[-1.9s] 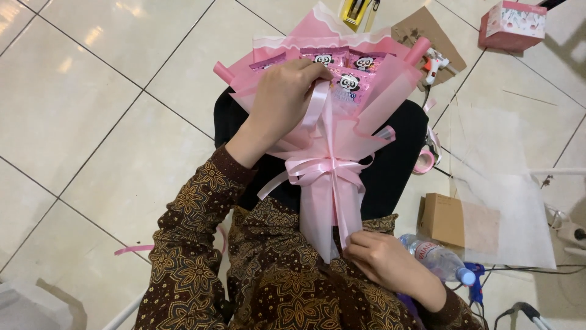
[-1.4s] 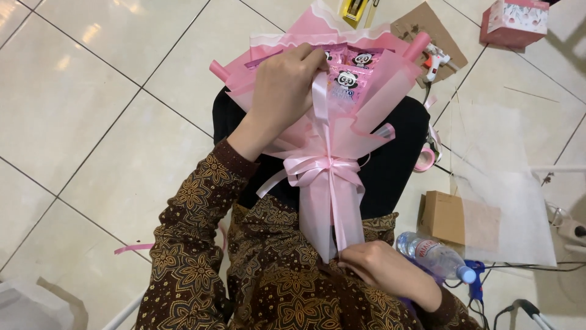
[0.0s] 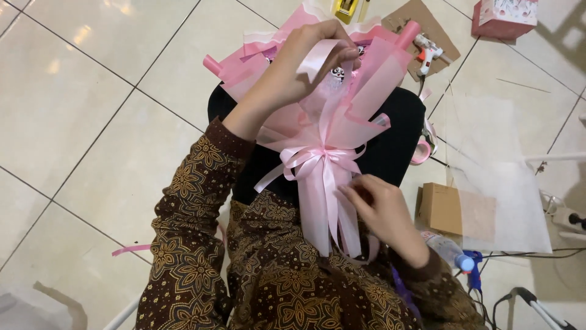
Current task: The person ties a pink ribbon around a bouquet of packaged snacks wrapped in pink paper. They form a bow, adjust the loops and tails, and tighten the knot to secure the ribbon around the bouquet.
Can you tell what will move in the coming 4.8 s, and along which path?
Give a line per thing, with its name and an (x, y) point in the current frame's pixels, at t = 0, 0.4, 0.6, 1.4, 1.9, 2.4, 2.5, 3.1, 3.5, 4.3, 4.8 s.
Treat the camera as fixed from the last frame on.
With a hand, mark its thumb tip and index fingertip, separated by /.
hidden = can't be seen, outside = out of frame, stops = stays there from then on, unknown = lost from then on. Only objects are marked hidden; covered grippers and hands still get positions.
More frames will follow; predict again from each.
left hand: (360, 51)/(349, 57) (338, 43)/(353, 45) (320, 39)/(329, 51) (311, 42)/(322, 46) (321, 145)/(337, 128) (302, 264)/(326, 242) (277, 216)/(294, 210) (291, 165)/(277, 150) (289, 173)/(288, 167) (299, 164)/(277, 156) (296, 165)/(278, 153)
right hand: (340, 191)/(346, 192) (330, 188)/(338, 202) (325, 189)/(333, 202) (324, 188)/(328, 202) (342, 206)/(346, 189) (360, 216)/(348, 207) (371, 188)/(366, 180) (360, 176)/(363, 171) (381, 164)/(379, 153) (324, 164)/(327, 168) (317, 162)/(325, 163)

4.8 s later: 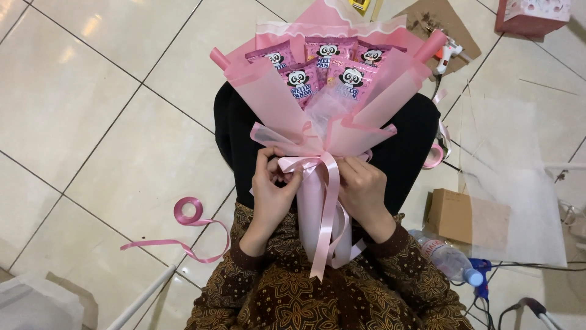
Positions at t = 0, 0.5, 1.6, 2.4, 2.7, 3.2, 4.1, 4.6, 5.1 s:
left hand: (302, 169)/(284, 157) (305, 162)/(304, 158) (279, 168)/(273, 148) (275, 170)/(267, 148) (274, 167)/(268, 148) (287, 177)/(278, 155) (295, 180)/(258, 153) (280, 172)/(243, 153) (283, 176)/(245, 153)
right hand: (324, 167)/(332, 168) (328, 168)/(329, 168) (360, 157)/(360, 162) (377, 173)/(380, 172) (390, 162)/(383, 159) (369, 171)/(381, 150) (336, 174)/(343, 167) (325, 166)/(339, 172) (323, 167)/(337, 169)

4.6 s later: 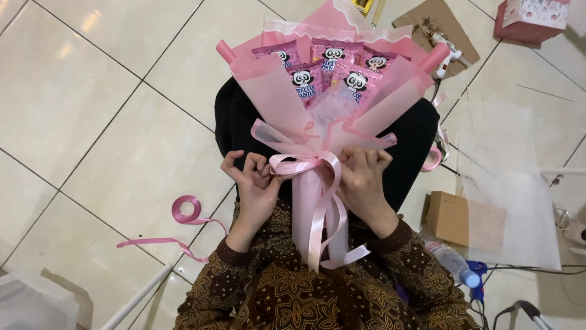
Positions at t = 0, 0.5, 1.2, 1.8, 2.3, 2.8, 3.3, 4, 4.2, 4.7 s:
left hand: (280, 172)/(243, 153) (283, 176)/(246, 152) (282, 168)/(290, 166) (278, 170)/(284, 165) (280, 177)/(266, 154) (309, 182)/(295, 178) (303, 173)/(299, 175) (294, 174)/(289, 175) (307, 180)/(299, 177) (302, 170)/(300, 171)

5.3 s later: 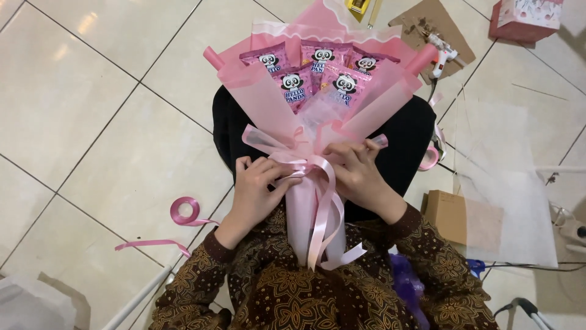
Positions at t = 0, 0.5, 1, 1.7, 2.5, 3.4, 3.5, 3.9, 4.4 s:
left hand: (300, 179)/(294, 174) (291, 175)/(296, 180) (281, 197)/(279, 187) (264, 184)/(266, 181) (281, 195)/(279, 191) (287, 162)/(288, 162) (288, 163)/(288, 163) (285, 159)/(284, 162) (278, 161)/(279, 161)
right hand: (323, 165)/(327, 168) (358, 181)/(356, 166) (366, 173)/(379, 144) (370, 179)/(375, 176) (358, 193)/(358, 180) (324, 166)/(329, 169) (324, 166)/(328, 167) (320, 167)/(321, 161) (340, 172)/(337, 165)

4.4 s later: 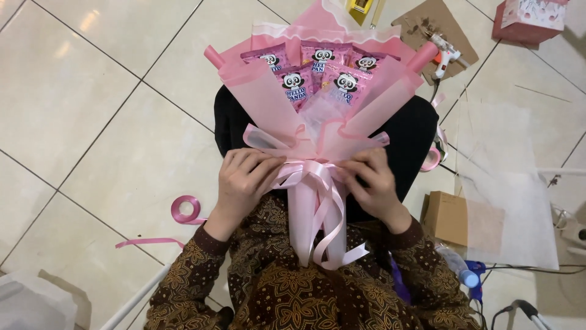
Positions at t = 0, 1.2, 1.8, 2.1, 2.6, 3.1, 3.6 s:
left hand: (279, 160)/(280, 160) (261, 174)/(257, 153) (255, 177)/(263, 172) (281, 178)/(284, 171) (258, 177)/(253, 160) (317, 157)/(322, 149) (310, 69)/(317, 88)
right hand: (341, 171)/(338, 165) (372, 192)/(377, 182) (370, 192)/(362, 187) (358, 170)/(359, 164) (387, 167)/(402, 155) (330, 206)/(337, 206) (333, 209)/(325, 222)

